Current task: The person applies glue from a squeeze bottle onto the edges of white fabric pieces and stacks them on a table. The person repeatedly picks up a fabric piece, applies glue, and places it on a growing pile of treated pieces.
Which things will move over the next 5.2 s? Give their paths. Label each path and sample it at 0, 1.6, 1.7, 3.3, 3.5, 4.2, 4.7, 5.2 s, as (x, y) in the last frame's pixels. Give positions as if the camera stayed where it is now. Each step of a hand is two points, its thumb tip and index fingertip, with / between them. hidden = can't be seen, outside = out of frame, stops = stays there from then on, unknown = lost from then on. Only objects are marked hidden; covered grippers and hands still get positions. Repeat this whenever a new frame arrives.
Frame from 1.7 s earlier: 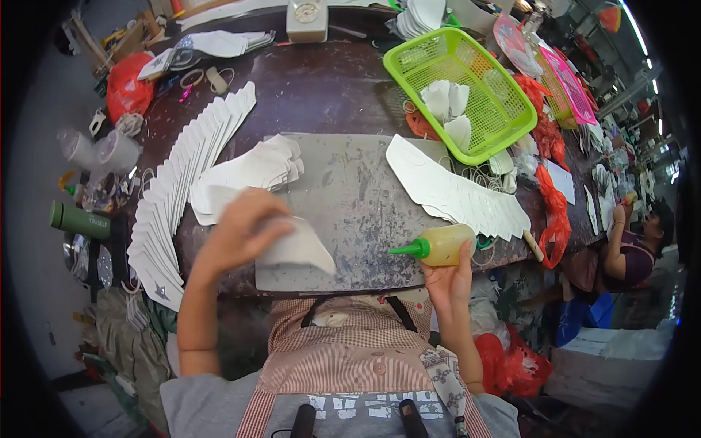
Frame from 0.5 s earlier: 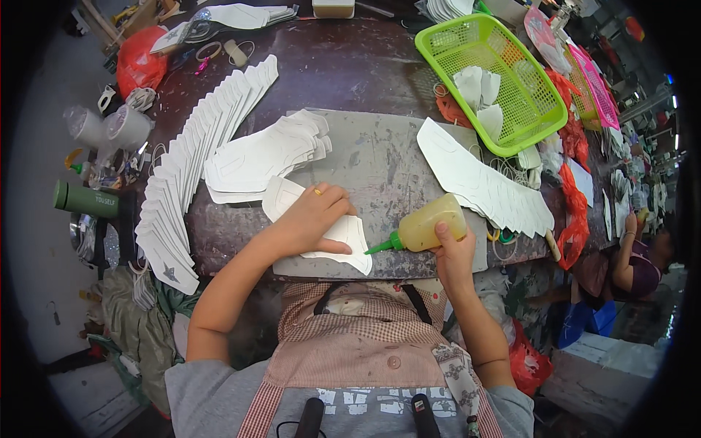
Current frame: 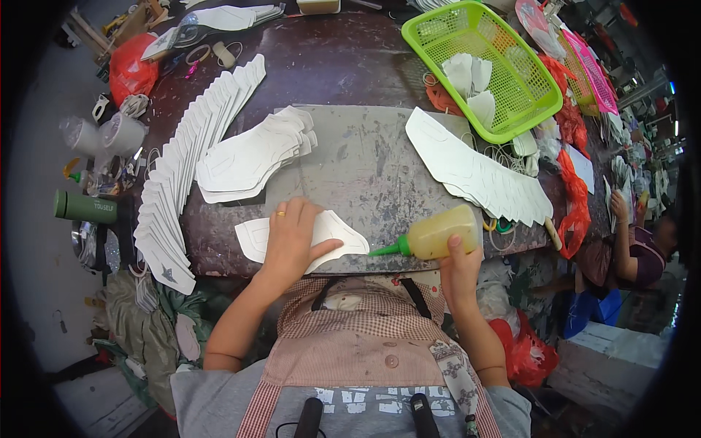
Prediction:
glue squeeze bottle with green nozzle: (440, 234) (454, 230) (450, 226) (422, 199) (428, 207) (440, 247) (486, 242) (491, 229)
white fabric piece: (301, 238) (436, 141) (436, 141) (436, 141) (436, 141) (436, 141) (436, 141) hidden
white fabric piece: (250, 154) (247, 151) (248, 152) (317, 233) (317, 233) (319, 234) (341, 212) (440, 145)
left hand: (335, 245)/(319, 209) (287, 148)/(270, 125) (288, 149)/(269, 126) (347, 245)/(354, 191) (347, 244)/(353, 193) (346, 245)/(352, 194) (364, 213)/(361, 200) (426, 120)/(429, 99)
right hand: (453, 234)/(448, 221) (482, 240)/(470, 215) (478, 237)/(467, 212) (434, 196)/(434, 185) (438, 204)/(438, 192) (452, 245)/(450, 230) (512, 246)/(488, 223) (513, 243)/(497, 215)

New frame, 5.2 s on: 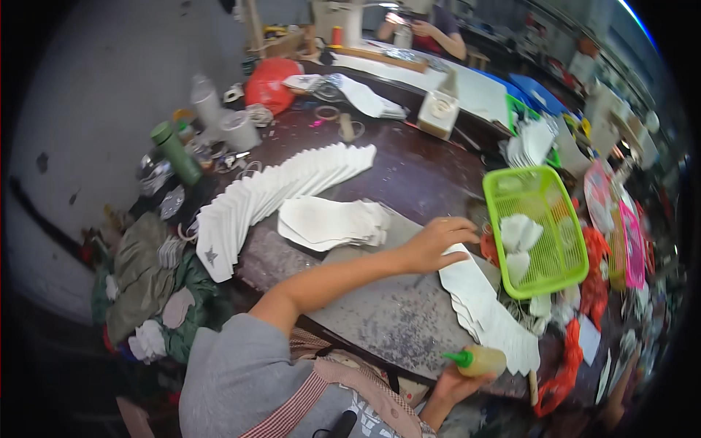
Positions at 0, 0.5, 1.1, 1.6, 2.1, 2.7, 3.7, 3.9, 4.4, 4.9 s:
glue squeeze bottle with green nozzle: (480, 361) (485, 351) (454, 334) (452, 337) (433, 310) (431, 323) (432, 349) (444, 365) (470, 357) (479, 355)
white fabric piece: (467, 280) (458, 267) (458, 267) (458, 267) (458, 267) (458, 267) (458, 267) (458, 267) hidden hidden
white fabric piece: (326, 219) (314, 222) (316, 223) (342, 296) (344, 296) (343, 296) (332, 303) (343, 298) (446, 258) (454, 258)
left hand: (464, 257)/(473, 242) (354, 226)/(344, 202) (338, 226)/(328, 210) (360, 315)/(369, 298) (359, 318)/(370, 297) (359, 318)/(369, 296) (355, 315)/(360, 292) (365, 304)/(370, 295) (469, 257)/(482, 246) (349, 229)/(343, 209)
right hand: (493, 378)/(490, 352) (500, 364)/(496, 342) (475, 344)/(469, 323) (470, 346)/(465, 327) (445, 310)/(446, 302) (439, 322)/(444, 315) (440, 352)/(444, 344) (466, 371)/(460, 354) (489, 372)/(480, 345) (495, 371)/(490, 344)

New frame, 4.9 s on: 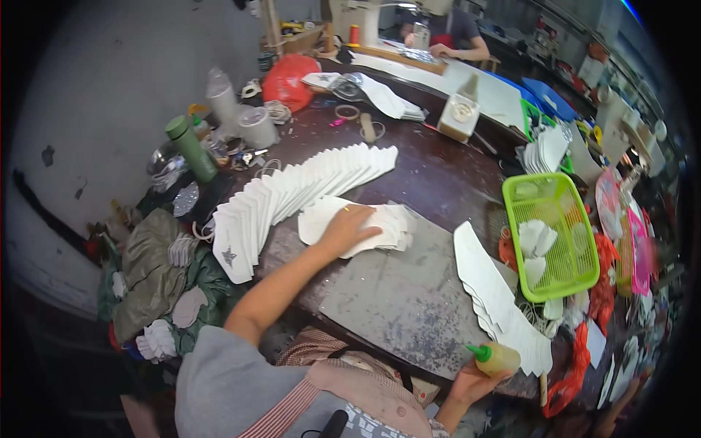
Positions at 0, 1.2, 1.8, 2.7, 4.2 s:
glue squeeze bottle with green nozzle: (496, 359) (482, 346) (454, 311) (444, 338) (489, 363)
white fabric piece: (342, 224) (371, 295) (367, 292) (366, 294) (473, 251)
left hand: (378, 231)/(372, 210) (387, 316)/(402, 296) (380, 313)/(422, 290) (385, 310)/(418, 287) (480, 260)/(506, 249)
right hand: (510, 374)/(506, 349) (497, 356)/(496, 337) (465, 313)/(466, 304) (451, 338)/(456, 329) (505, 379)/(499, 353)

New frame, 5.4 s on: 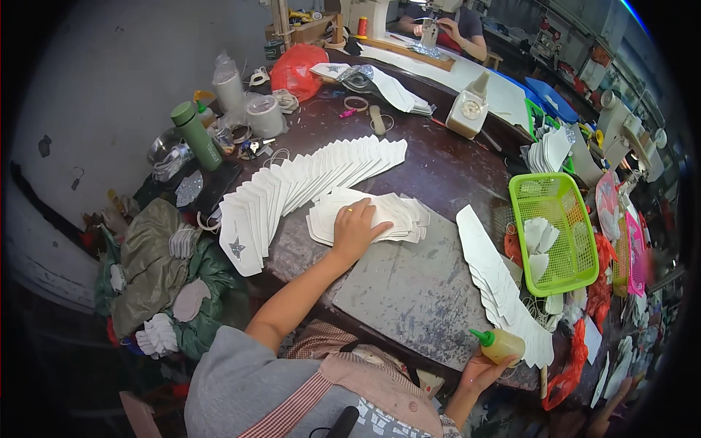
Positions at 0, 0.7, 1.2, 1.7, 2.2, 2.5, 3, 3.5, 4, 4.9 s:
glue squeeze bottle with green nozzle: (502, 346) (499, 348) (467, 306) (462, 305) (458, 333) (471, 342) (466, 332) (495, 356) (499, 357) (492, 351)
white fabric piece: (353, 217) (389, 255) (385, 287) (383, 285) (379, 289) (376, 291) (366, 295) (429, 276) (476, 240) (476, 240)
white fabric piece: hidden hidden (370, 217) (370, 217) (370, 217) (370, 217) (370, 217) (370, 217) (370, 217) (387, 283)
left hand: (389, 226)/(373, 205) (391, 244)/(393, 232) (392, 309)/(424, 278) (389, 310)/(430, 277) (391, 309)/(425, 276) (393, 306)/(415, 271) (393, 307)/(407, 273) (446, 269)/(451, 256) (488, 230)/(504, 207) (389, 273)/(393, 265)
right hand: (515, 357)/(509, 337) (512, 358)/(507, 341) (480, 308)/(474, 301) (472, 305)/(470, 300) (466, 335)/(466, 328) (482, 346)/(478, 335) (475, 333)/(475, 326) (513, 366)/(501, 346) (513, 373)/(505, 349) (509, 362)/(501, 343)

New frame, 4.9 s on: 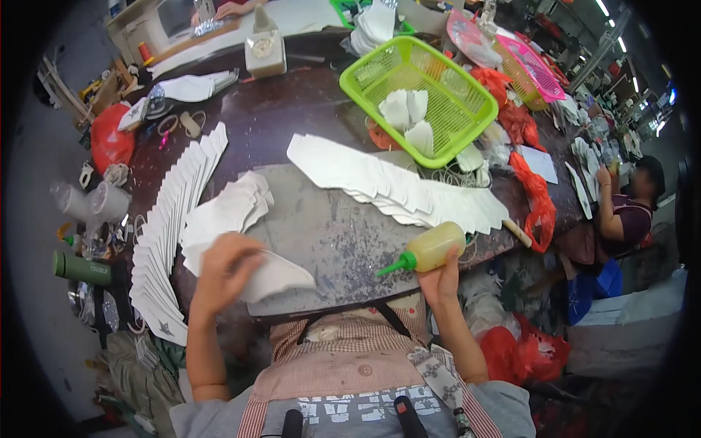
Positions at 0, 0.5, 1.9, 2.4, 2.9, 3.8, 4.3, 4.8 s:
glue squeeze bottle with green nozzle: (433, 247) (374, 228) (391, 249) (381, 243) (391, 277) (426, 249) stops
white fabric piece: (263, 274) (284, 270) (284, 272) (285, 273) (285, 274) (265, 287) (278, 156) (316, 155)
left hand: (261, 262)/(260, 251) (313, 282)/(308, 252) (312, 282)/(305, 253) (313, 282)/(305, 253) (312, 281)/(304, 253) (267, 285)/(261, 254) (283, 152)/(298, 118) (303, 148)/(312, 107)
right hand: (459, 245)/(439, 231) (386, 221)/(382, 214) (401, 241)/(398, 233) (388, 238)/(388, 227) (404, 274)/(399, 261) (351, 324)/(356, 270) (410, 310)/(418, 290) (462, 296)/(455, 283)

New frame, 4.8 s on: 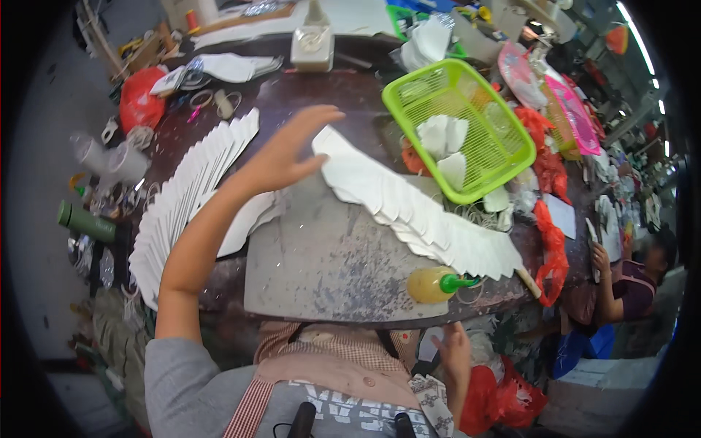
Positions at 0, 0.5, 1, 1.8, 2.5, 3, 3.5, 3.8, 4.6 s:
glue squeeze bottle with green nozzle: (433, 285) (433, 273) (481, 294) (368, 251) (368, 258) (380, 285) (395, 282) (393, 284) (433, 269)
white fabric piece: (243, 219) (221, 217) (244, 256) (275, 277) (275, 278) (276, 280) (271, 295) (272, 295) (333, 171)
left hand: (322, 159)/(338, 117) (249, 214)/(229, 190) (226, 249)/(222, 239) (301, 289)/(317, 238) (301, 288)/(317, 237) (300, 287)/(314, 237) (295, 285)/(282, 237) (290, 285)/(277, 237) (339, 157)/(352, 108)
right hand: (456, 331)/(452, 315) (450, 279)/(411, 264) (500, 321)/(500, 270) (379, 249)/(380, 239) (376, 257)/(379, 246) (387, 285)/(390, 271) (405, 281)/(406, 271) (404, 284)/(405, 274) (456, 277)/(439, 255)

